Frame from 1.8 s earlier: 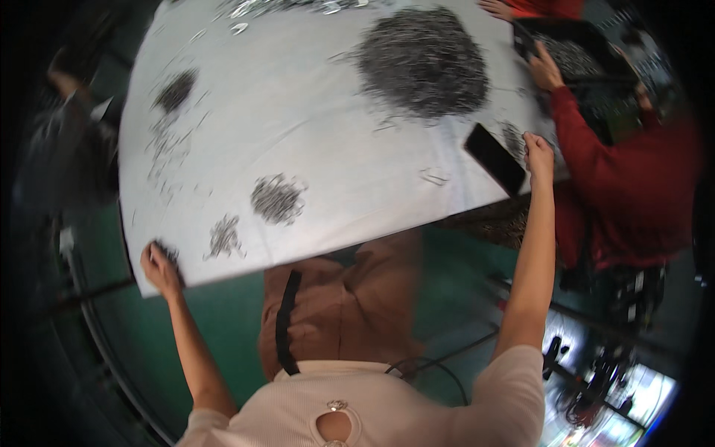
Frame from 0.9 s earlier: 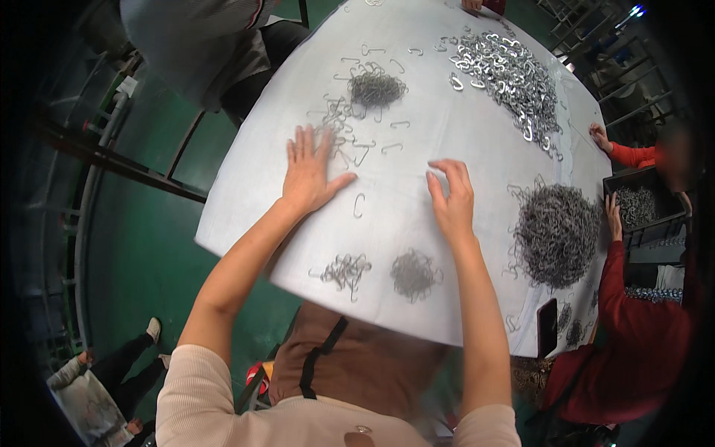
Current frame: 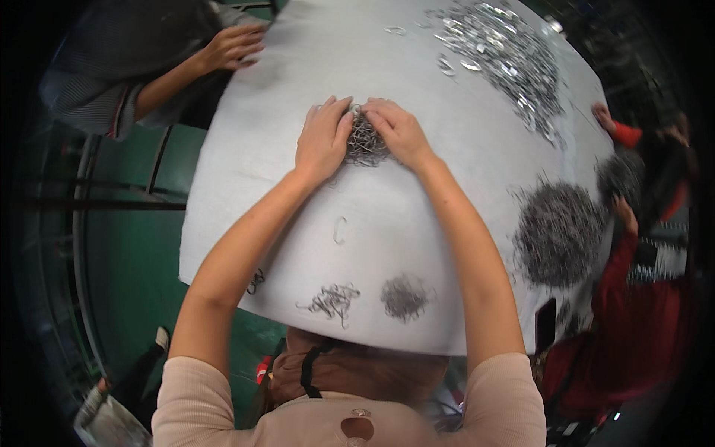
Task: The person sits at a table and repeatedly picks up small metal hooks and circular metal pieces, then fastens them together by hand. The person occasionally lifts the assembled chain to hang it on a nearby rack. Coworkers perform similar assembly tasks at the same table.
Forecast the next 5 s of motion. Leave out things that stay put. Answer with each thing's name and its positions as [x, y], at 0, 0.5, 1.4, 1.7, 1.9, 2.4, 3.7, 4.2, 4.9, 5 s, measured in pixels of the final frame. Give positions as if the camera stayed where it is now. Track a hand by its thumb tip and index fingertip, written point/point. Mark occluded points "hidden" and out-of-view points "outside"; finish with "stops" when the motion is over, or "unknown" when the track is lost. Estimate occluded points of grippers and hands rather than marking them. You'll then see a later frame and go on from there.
small heap of dark wire hooks: [363, 139] [512, 233] hidden hidden hidden hidden hidden hidden hidden hidden
left hand: [348, 116]/[347, 100] [520, 215]/[517, 183] [512, 231]/[506, 197] [407, 238]/[413, 211] [262, 247]/[242, 221] [219, 210]/[209, 187] [438, 314]/[456, 290] [472, 293]/[490, 270] [545, 188]/[544, 163] [551, 185]/[550, 164]
right hand: [369, 115]/[362, 109] [512, 269]/[522, 256] [473, 289]/[477, 280] [477, 287]/[480, 280] [476, 286]/[481, 277] [307, 296]/[332, 260] [516, 313]/[535, 308] [555, 262]/[566, 264] [577, 205]/[580, 202] [585, 211]/[584, 204]

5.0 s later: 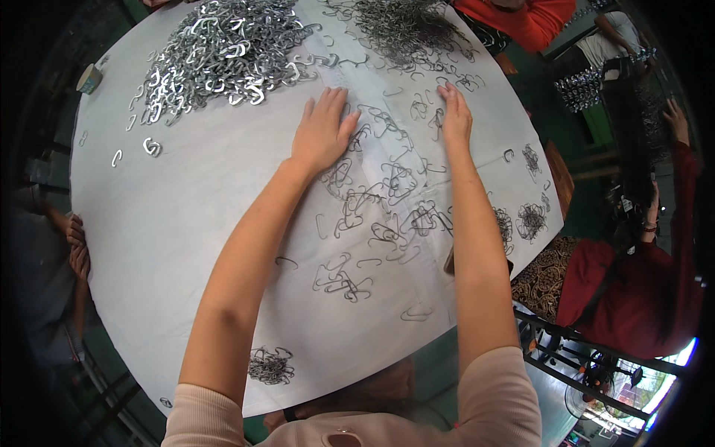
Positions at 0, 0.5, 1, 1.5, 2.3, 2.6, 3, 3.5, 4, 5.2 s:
loose bunch of thin wire hooks: [378, 201] [377, 209] [359, 215] [366, 233] [370, 232] [355, 232] [342, 252] [331, 247] [318, 247] [395, 267]
left hand: [356, 116]/[344, 92] [387, 150]/[396, 130] [274, 203]/[262, 176] [348, 181]/[354, 157] [344, 220]/[368, 211] [314, 202]/[322, 185] [310, 243]/[320, 223] [317, 258]/[327, 230] [262, 265]/[268, 247] [342, 236]/[353, 226]
right hand: [445, 92]/[442, 84] [393, 139]/[387, 117] [418, 192]/[449, 176] [412, 214]/[438, 195] [405, 243]/[421, 220] [389, 238]/[397, 211] [338, 266]/[356, 212] [321, 251]/[330, 204] [314, 254]/[318, 229] [384, 216]/[379, 210]

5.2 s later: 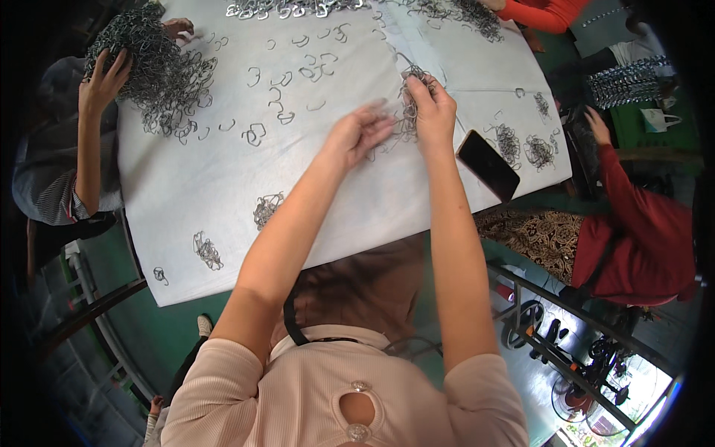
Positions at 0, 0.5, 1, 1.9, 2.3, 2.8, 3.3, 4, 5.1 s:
loose bunch of thin wire hooks: [413, 103] [402, 112] [380, 79] hidden hidden hidden hidden hidden hidden
small cluster of a few wire hooks: hidden hidden [380, 137] [376, 142] [374, 144] [367, 137] [361, 130] hidden hidden
left hand: [372, 109]/[381, 106] [394, 99]/[414, 95] [364, 61]/[387, 55] [623, 154]/[614, 144] [352, 156]/[358, 124] [359, 133]/[365, 125] [353, 134]/[356, 124] [626, 111]/[622, 90] [265, 202]/[268, 193]
right hand: [407, 79]/[404, 82] [397, 112]/[400, 100] [417, 118]/[419, 102] [383, 124]/[387, 122] [389, 150]/[402, 130] [371, 134]/[373, 131] [366, 135]/[366, 129] [639, 128]/[638, 121] [379, 345]/[368, 346]

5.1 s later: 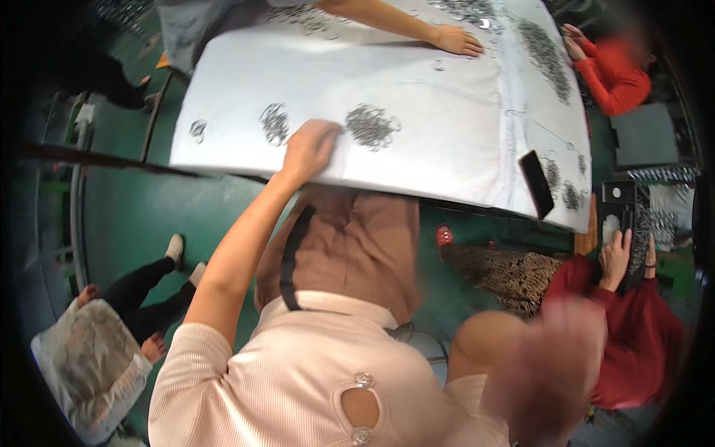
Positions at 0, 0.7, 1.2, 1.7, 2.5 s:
left hand: [330, 134]/[337, 127] [326, 135]/[331, 128] [333, 140]/[338, 129] [294, 121]/[294, 102] [280, 117]/[273, 98]
right hand: [527, 308]/[538, 296] [500, 106]/[504, 114] [362, 128]/[381, 95] [332, 132]/[336, 112] [364, 130]/[373, 103]

